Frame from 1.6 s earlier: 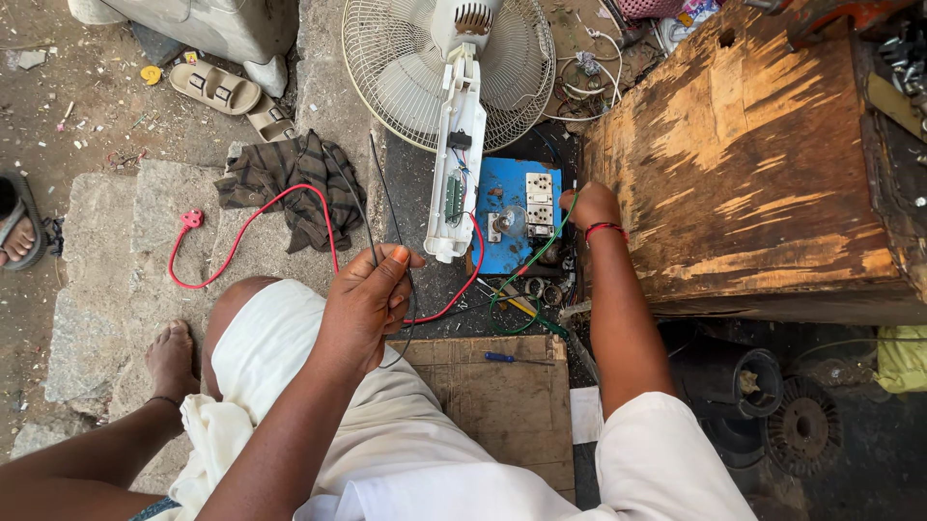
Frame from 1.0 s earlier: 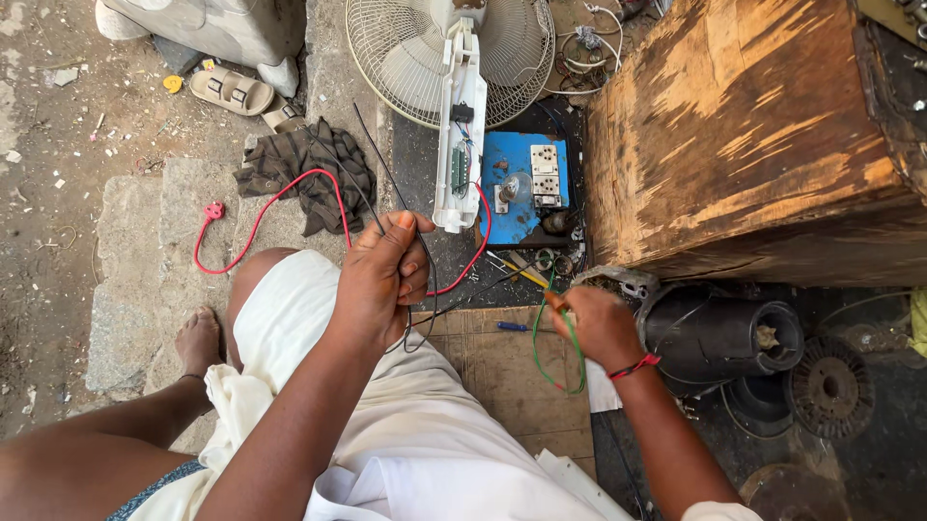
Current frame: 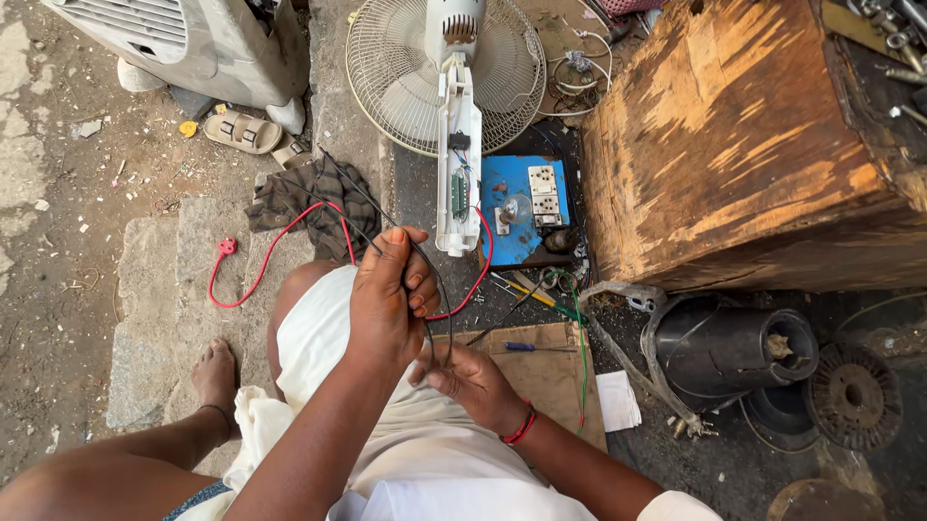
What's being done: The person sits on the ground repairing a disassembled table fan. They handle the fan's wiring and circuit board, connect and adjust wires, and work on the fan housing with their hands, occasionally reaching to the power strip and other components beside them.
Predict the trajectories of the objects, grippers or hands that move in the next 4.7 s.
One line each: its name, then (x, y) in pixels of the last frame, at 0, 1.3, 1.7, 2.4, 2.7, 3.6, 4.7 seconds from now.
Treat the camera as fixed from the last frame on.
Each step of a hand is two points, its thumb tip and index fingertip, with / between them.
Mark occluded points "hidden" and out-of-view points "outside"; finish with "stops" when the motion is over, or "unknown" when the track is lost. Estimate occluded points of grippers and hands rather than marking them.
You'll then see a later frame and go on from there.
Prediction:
black wire: (446, 326) (591, 416) (597, 431) (558, 358) stops
left hand: (392, 233)/(415, 240) (249, 315)/(261, 307) (209, 318)/(223, 311) (175, 317)/(190, 313) (167, 331)/(177, 327) (201, 365)/(222, 380) (193, 366)/(216, 381)
right hand: (435, 379)/(417, 362) (706, 375)/(709, 384) (717, 398)/(725, 400) (497, 360)/(505, 340) (523, 340)/(529, 327) (512, 371)/(516, 361) (500, 380)/(504, 369)

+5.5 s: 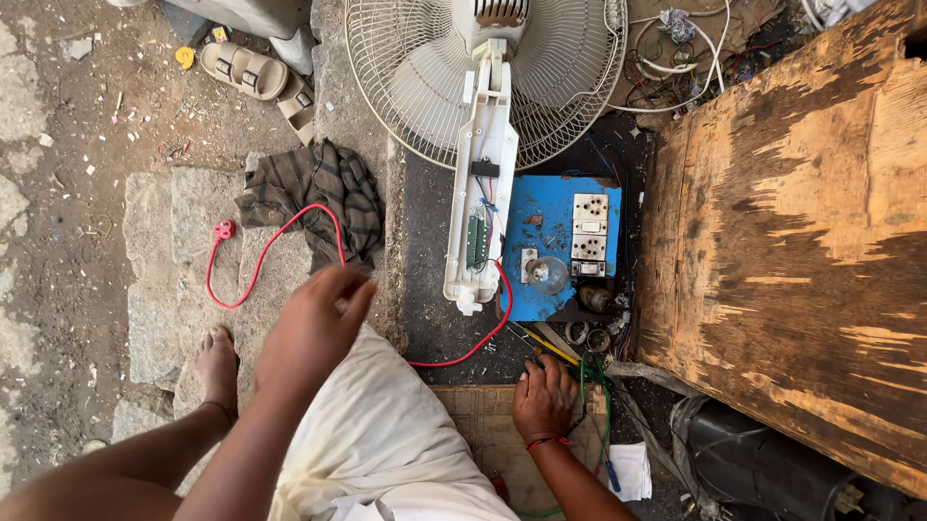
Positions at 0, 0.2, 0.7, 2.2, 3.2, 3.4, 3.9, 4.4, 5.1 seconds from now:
left hand: (366, 293)/(360, 284) (455, 218)/(450, 205) (461, 207)/(463, 203) (458, 187)/(454, 191) (294, 287)/(289, 268) (260, 316)/(255, 294) (259, 322)/(255, 298) (247, 350)/(243, 321) (262, 345)/(261, 318)
right hand: (525, 375)/(530, 362) (525, 372)/(530, 359) (516, 373)/(522, 360) (509, 373)/(515, 359) (521, 360)/(527, 345) (530, 355)/(535, 341) (554, 342)/(558, 332) (544, 319)/(547, 311) (526, 196)/(570, 165)

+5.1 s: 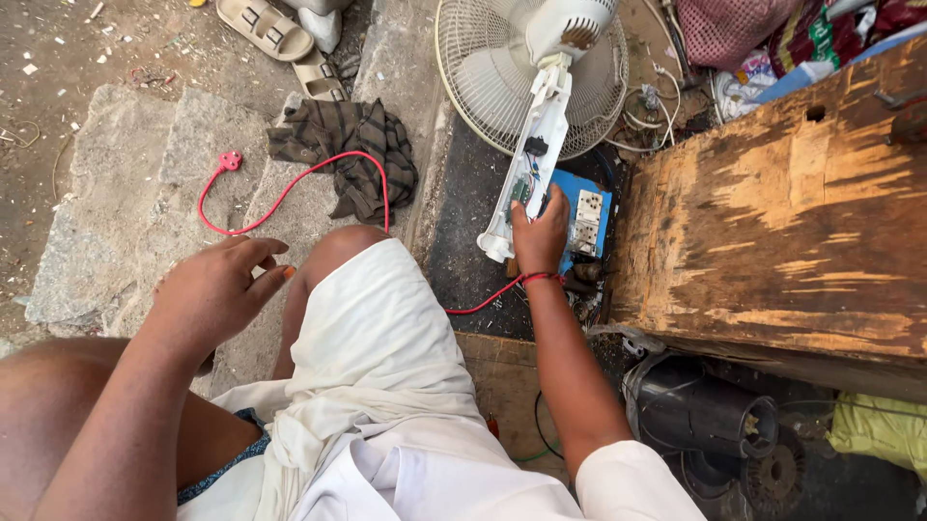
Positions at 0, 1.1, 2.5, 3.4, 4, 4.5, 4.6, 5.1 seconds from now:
green circuit board: (519, 195) (519, 195) (502, 203) (499, 193) (500, 187) (491, 194) stops
left hand: (285, 273)/(280, 250) (321, 270)/(313, 248) (503, 207)/(504, 201) (492, 202)/(491, 201) (491, 190)/(489, 198) (496, 212)/(483, 205) (494, 210)/(482, 207) (487, 203)/(482, 202)
right hand: (516, 205)/(555, 187) (516, 161)/(546, 150) (502, 210)/(500, 206) (495, 205)/(498, 206) (494, 200)/(497, 198) (501, 200)/(496, 199) stops

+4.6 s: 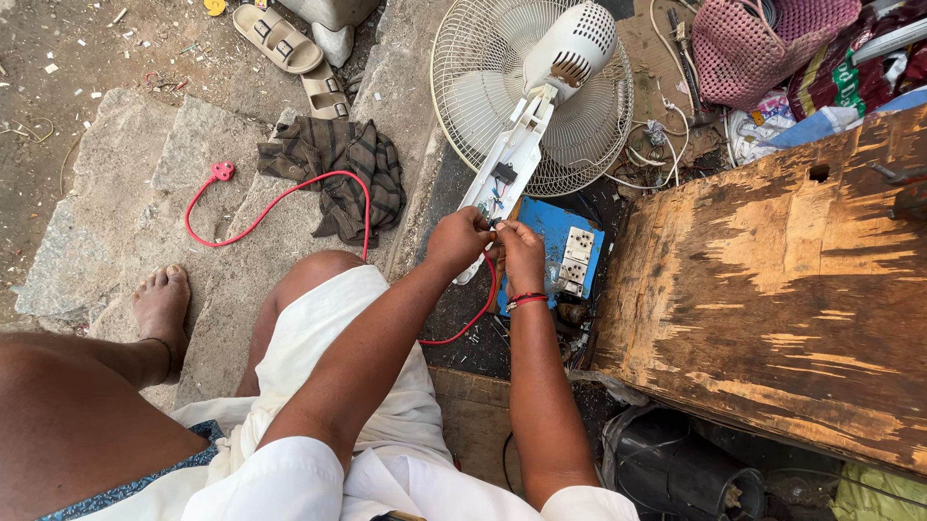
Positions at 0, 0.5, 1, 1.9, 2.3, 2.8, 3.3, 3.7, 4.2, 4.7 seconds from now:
left hand: (492, 235)/(481, 231) (485, 228)/(481, 226) (487, 225)/(482, 229) (489, 226)/(486, 228) (482, 218)/(476, 209) (486, 218)/(480, 219) (479, 219)/(474, 220) (477, 203)/(471, 204) (484, 201)/(475, 203) (472, 201)/(466, 198)
right hand: (502, 226)/(497, 223) (497, 226)/(491, 227) (492, 221)/(487, 224) (498, 219)/(494, 221) (499, 223)/(495, 226) (494, 230)/(488, 229) (484, 225)/(481, 230) (483, 221)/(489, 214) (476, 211)/(480, 205) (481, 210)/(483, 210)

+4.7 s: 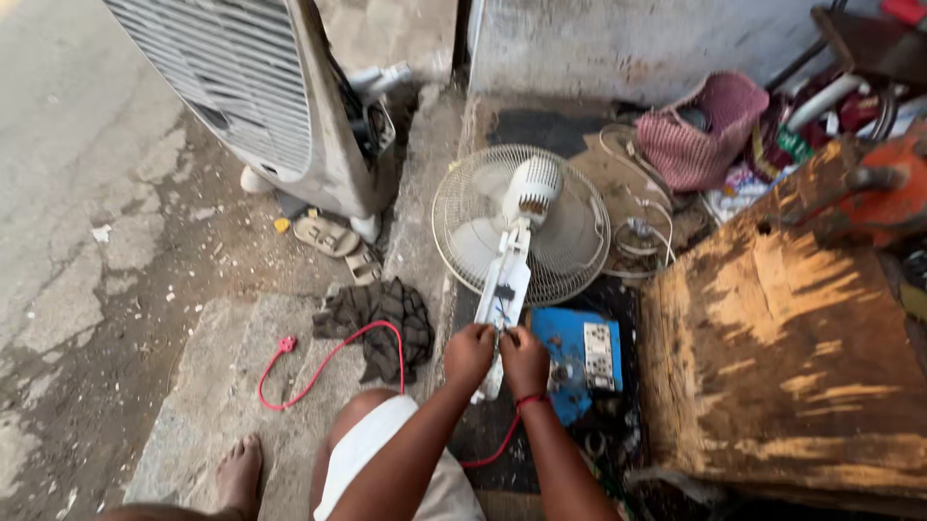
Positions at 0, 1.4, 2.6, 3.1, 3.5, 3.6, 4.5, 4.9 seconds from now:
left hand: (492, 326)/(487, 325) (495, 338)/(495, 343) (493, 342)/(492, 339) (508, 338)/(507, 336) (505, 335)/(504, 335) (502, 338)/(501, 338) (506, 338)/(503, 341) (507, 346)/(502, 337)
right hand: (503, 333)/(506, 332) (511, 342)/(509, 348) (504, 340)/(498, 342) (517, 343)/(513, 351) (513, 349)/(510, 350) (510, 351)/(507, 349) (503, 346)/(507, 340) (521, 339)/(519, 341)

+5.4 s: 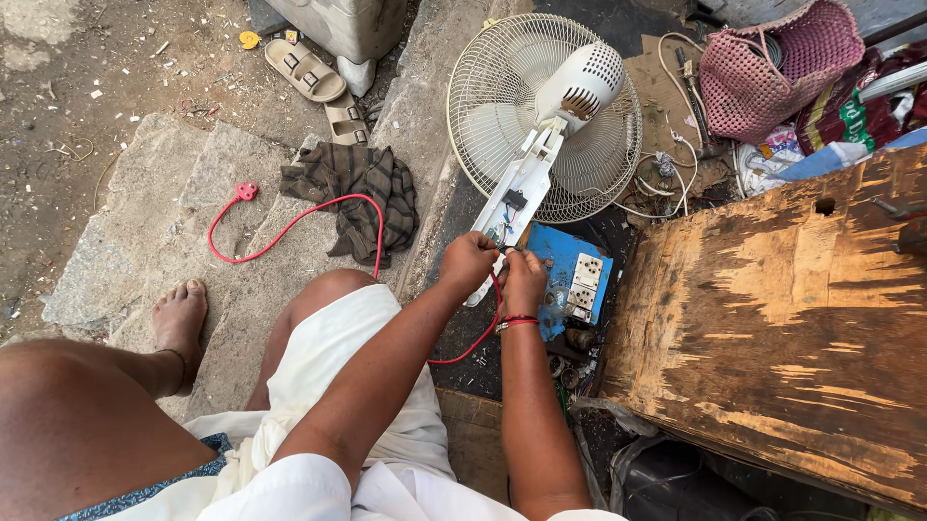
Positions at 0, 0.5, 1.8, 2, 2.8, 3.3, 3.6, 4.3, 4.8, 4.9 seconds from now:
left hand: (498, 251)/(494, 248) (510, 249)/(503, 251) (500, 246)/(488, 249) (493, 240)/(485, 247) (486, 235)/(478, 241) (489, 240)/(489, 235) (499, 257)/(497, 248) (480, 249)/(475, 246) (480, 243)/(479, 245) (479, 240)/(479, 246)
right hand: (511, 247)/(508, 249) (512, 253)/(507, 251) (508, 257)/(501, 263) (509, 256)/(502, 264) (514, 265)/(515, 255) (488, 249)/(489, 245) (502, 250)/(498, 248) (491, 252)/(494, 241) stops

